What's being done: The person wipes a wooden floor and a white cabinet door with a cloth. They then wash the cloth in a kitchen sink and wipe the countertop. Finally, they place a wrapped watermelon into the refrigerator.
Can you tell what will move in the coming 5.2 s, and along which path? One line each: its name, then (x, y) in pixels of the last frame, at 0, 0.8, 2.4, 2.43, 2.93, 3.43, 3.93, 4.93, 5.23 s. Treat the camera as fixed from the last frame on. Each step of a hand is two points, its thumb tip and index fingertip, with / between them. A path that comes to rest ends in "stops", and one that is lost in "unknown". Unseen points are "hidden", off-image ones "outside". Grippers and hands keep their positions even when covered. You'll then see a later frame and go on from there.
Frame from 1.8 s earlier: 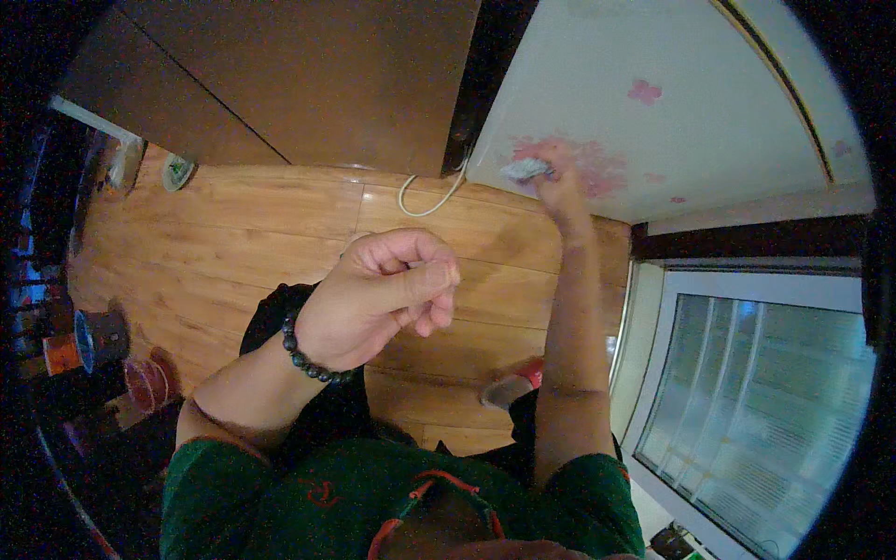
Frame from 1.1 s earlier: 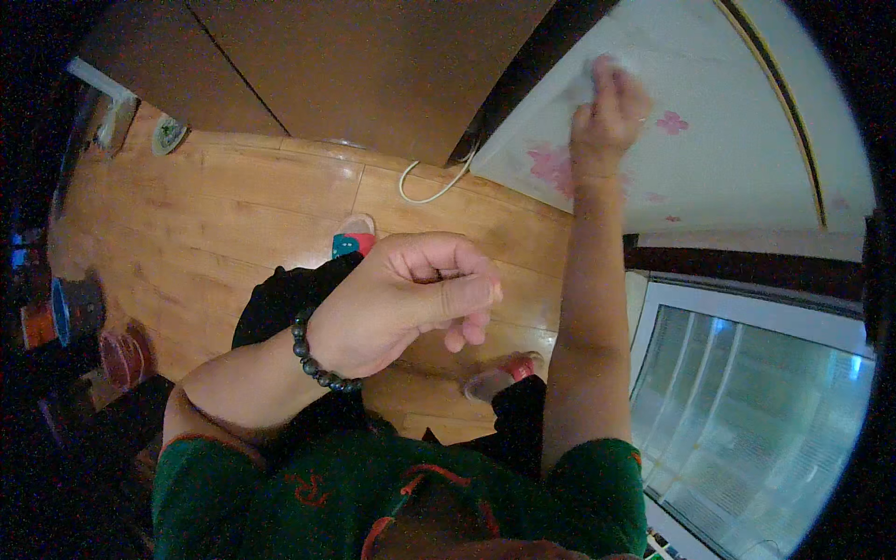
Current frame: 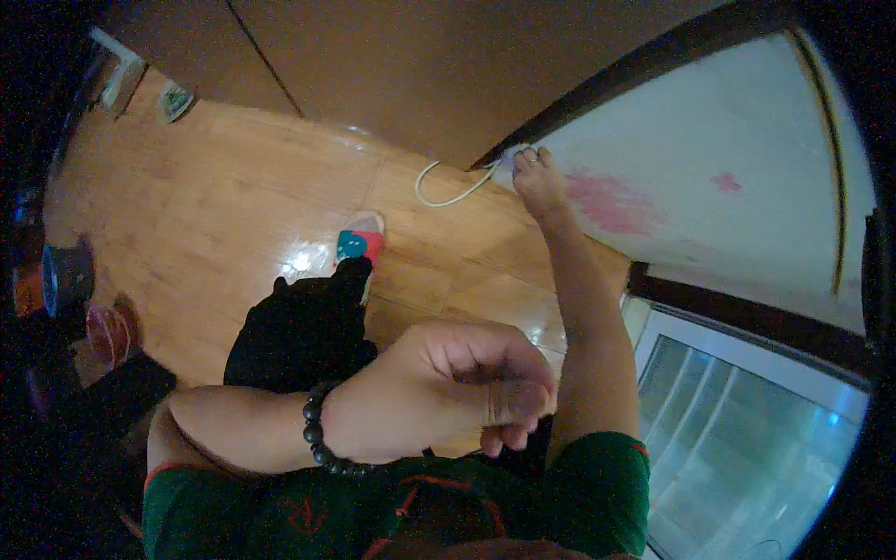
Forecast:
small white and purple cloth: (512, 161) (797, 123) hidden hidden hidden hidden hidden (603, 551) (577, 548)
left hand: (540, 395)/(542, 398) (585, 301)/(587, 302) (555, 248)/(554, 254) (556, 248)/(554, 253) (567, 258)/(562, 263) (569, 255)/(567, 260) (558, 228)/(555, 236) (661, 449)/(661, 446) (668, 474)/(665, 473)
right hand: (524, 176)/(523, 164) (820, 171)/(834, 147) unknown

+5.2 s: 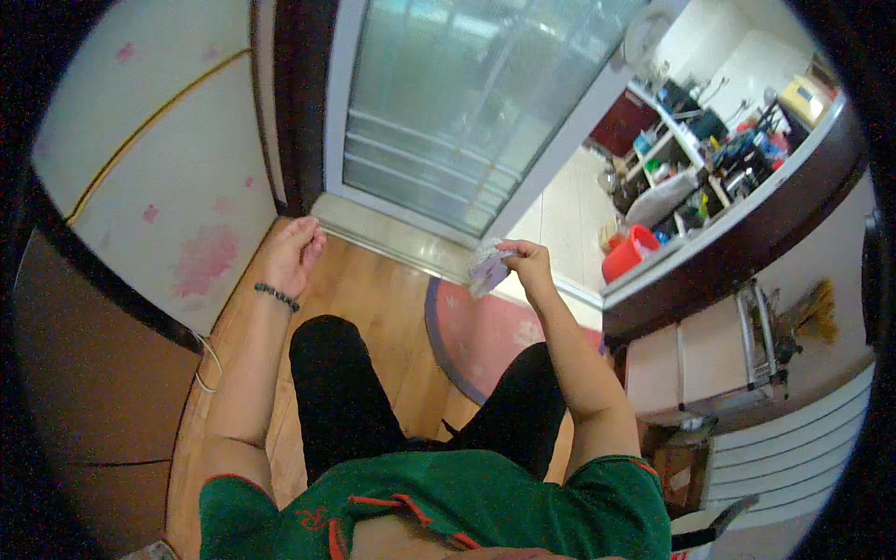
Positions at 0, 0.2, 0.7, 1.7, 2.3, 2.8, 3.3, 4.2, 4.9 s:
small white and purple cloth: (489, 269) (501, 304) (510, 285) (618, 345) (692, 185) (692, 133) (649, 93) (604, 49) (578, 34)
left hand: (315, 220)/(317, 222) (380, 220)/(380, 225) (481, 243)/(478, 247) (574, 285)/(573, 289) (668, 153)/(668, 159) (675, 113)/(675, 116) (638, 83)/(637, 86) (579, 44)/(578, 45) (546, 25)/(545, 26)
right hand: (507, 259)/(501, 247) (515, 295)/(509, 286) (517, 282)/(512, 281) (627, 352)/(622, 347) (685, 174)/(684, 172) (683, 123)/(682, 119) (638, 81)/(637, 83) (597, 40)/(599, 43) (575, 27)/(577, 29)

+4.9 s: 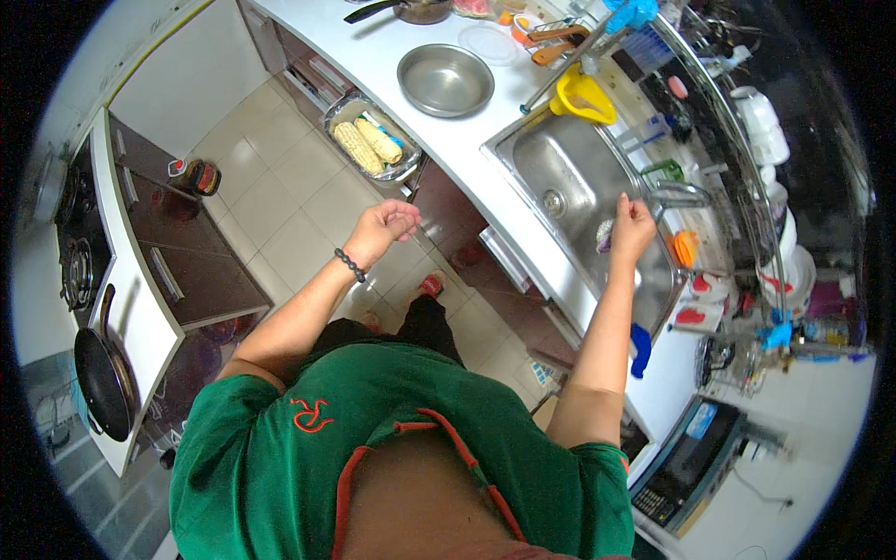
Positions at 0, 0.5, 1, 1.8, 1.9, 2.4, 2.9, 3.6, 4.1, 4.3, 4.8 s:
small white and purple cloth: (605, 235) (516, 158) (438, 104) (454, 99) (449, 98) (455, 91) (457, 100) (442, 92) (459, 88) hidden hidden
left hand: (413, 221)/(417, 215) (446, 138)/(445, 129) (423, 86)/(427, 86) (442, 77)/(450, 90) (435, 77)/(435, 86) (435, 78)/(442, 87) (445, 81)/(456, 93) (437, 75)/(452, 76) (461, 72)/(459, 77) (470, 73)/(467, 83) (477, 67)/(477, 76)
right hand: (619, 200)/(622, 209) (515, 119)/(522, 123) (444, 101)/(439, 88) (457, 80)/(465, 87) (452, 88)/(459, 85) (449, 88)/(449, 79) (456, 82)/(463, 83) (446, 91)/(446, 82) (469, 83)/(471, 75) (475, 72)/(462, 75) (476, 66)/(458, 69)

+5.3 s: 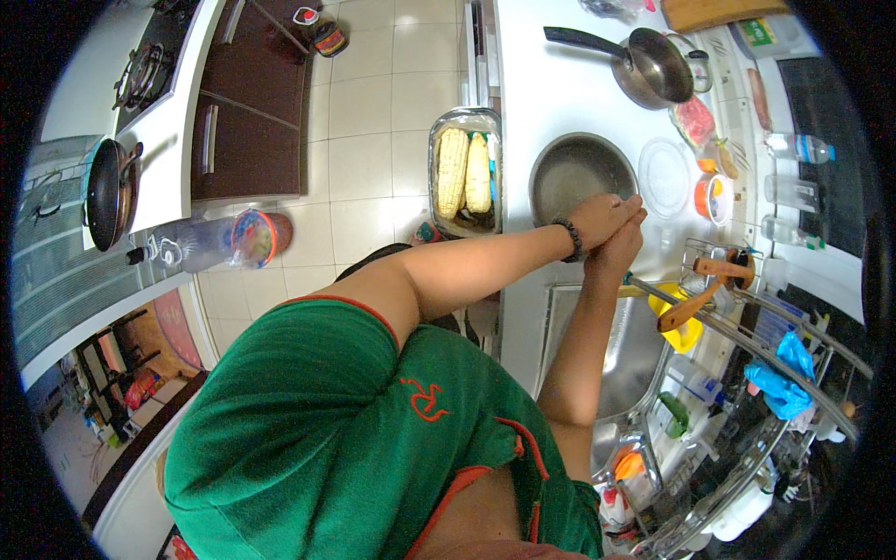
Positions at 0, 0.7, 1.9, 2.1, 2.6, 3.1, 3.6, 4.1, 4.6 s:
small white and purple cloth: hidden hidden (556, 397) (558, 415) (575, 368) (580, 387) (612, 427) (614, 421) (615, 430)
stainless steel bowl: (584, 188) (584, 188) (595, 324) (598, 372) (608, 342) (623, 366) (592, 364) (595, 360) (595, 355)
left hand: (637, 201)/(627, 219) (621, 209)/(614, 214) (572, 296)/(576, 279) (564, 319)/(571, 302) (544, 325)/(550, 314) (544, 288)/(548, 280) (566, 339)/(570, 332) (581, 379)/(581, 373) (589, 378)/(586, 374)
right hand: (642, 210)/(616, 198) (626, 209)/(604, 203) (578, 368)/(573, 362) (577, 400)/(569, 397) (597, 366)/(596, 370) (600, 378)/(610, 382) (613, 409)/(619, 422) (609, 415)/(626, 425) (606, 421)/(619, 435)

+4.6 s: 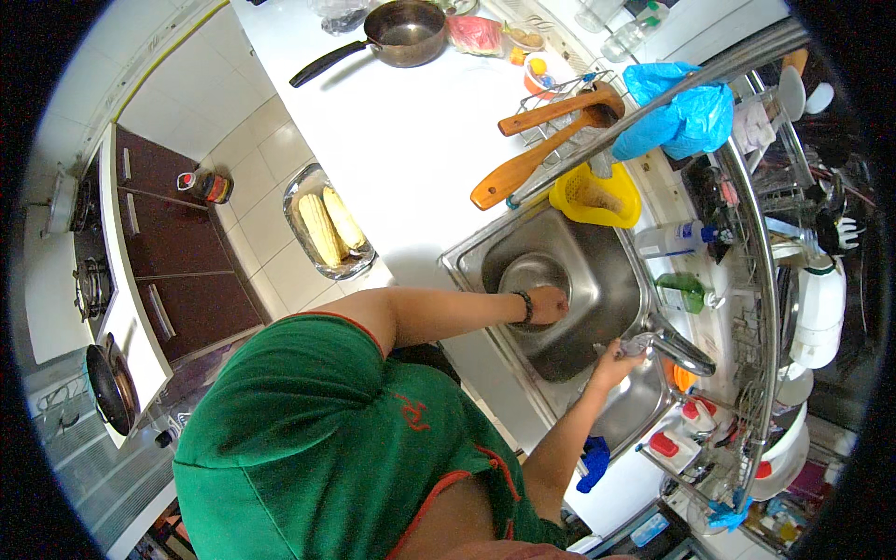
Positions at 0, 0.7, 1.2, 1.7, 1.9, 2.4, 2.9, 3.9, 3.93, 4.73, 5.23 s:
small white and purple cloth: (634, 346) (598, 295) (579, 289) (599, 301) (598, 312) (587, 311) (586, 309) hidden hidden (548, 293) (548, 293)
stainless steel bowl: (533, 288) (558, 301) (558, 301) (558, 301) (558, 301) (558, 301) (558, 301) (558, 301) (558, 301) (564, 300) (560, 293)
left hand: (563, 316)/(561, 314) (591, 306)/(581, 286) (562, 265)/(569, 255) (594, 300)/(607, 288) (595, 300)/(606, 293) (571, 314)/(566, 302) (594, 303)/(594, 291) (617, 306)/(616, 304) (617, 306)/(617, 304) (490, 368)/(518, 348) (443, 230)/(431, 193)
right hand: (618, 344)/(642, 348) (621, 294)/(619, 287) (607, 294)/(615, 279) (612, 297)/(619, 283) (614, 299)/(621, 287) (618, 309)/(625, 298) (547, 309)/(551, 306) (616, 303)/(611, 296) (617, 303)/(611, 296) (571, 304)/(567, 301) (561, 301)/(558, 300)

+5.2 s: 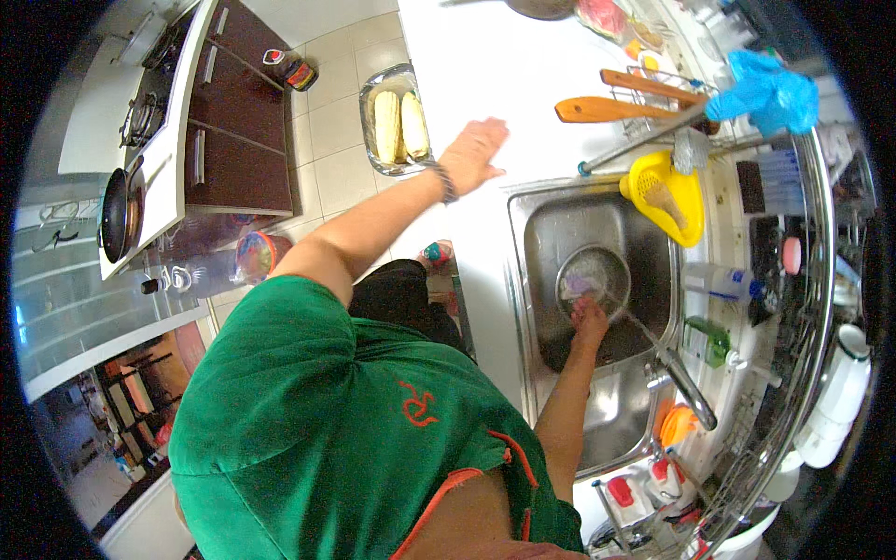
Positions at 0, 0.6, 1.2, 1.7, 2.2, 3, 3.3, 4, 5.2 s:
small white and purple cloth: (577, 286) (577, 286) (566, 286) (565, 287) (564, 289) (582, 284) (524, 233) (504, 125) hidden
stainless steel bowl: (594, 284) (591, 284) (593, 287) (593, 287) (585, 290) (599, 284) (541, 221) (526, 110) (520, 98)
left hand: (507, 172)/(509, 133) (414, 113)/(383, 98) (572, 238)/(569, 240) (644, 312)/(634, 319) (565, 262)/(563, 250) (557, 254)/(552, 249) (491, 198)/(487, 192) (483, 97)/(486, 97) (553, 87)/(546, 109)
right hand: (588, 299)/(586, 298) (593, 286)/(594, 283) (567, 291)/(570, 291) (607, 366)/(614, 362) (639, 372)/(647, 369) (637, 364)/(644, 365) (564, 297)/(578, 285) (522, 134)/(530, 130) (565, 97)/(544, 89)

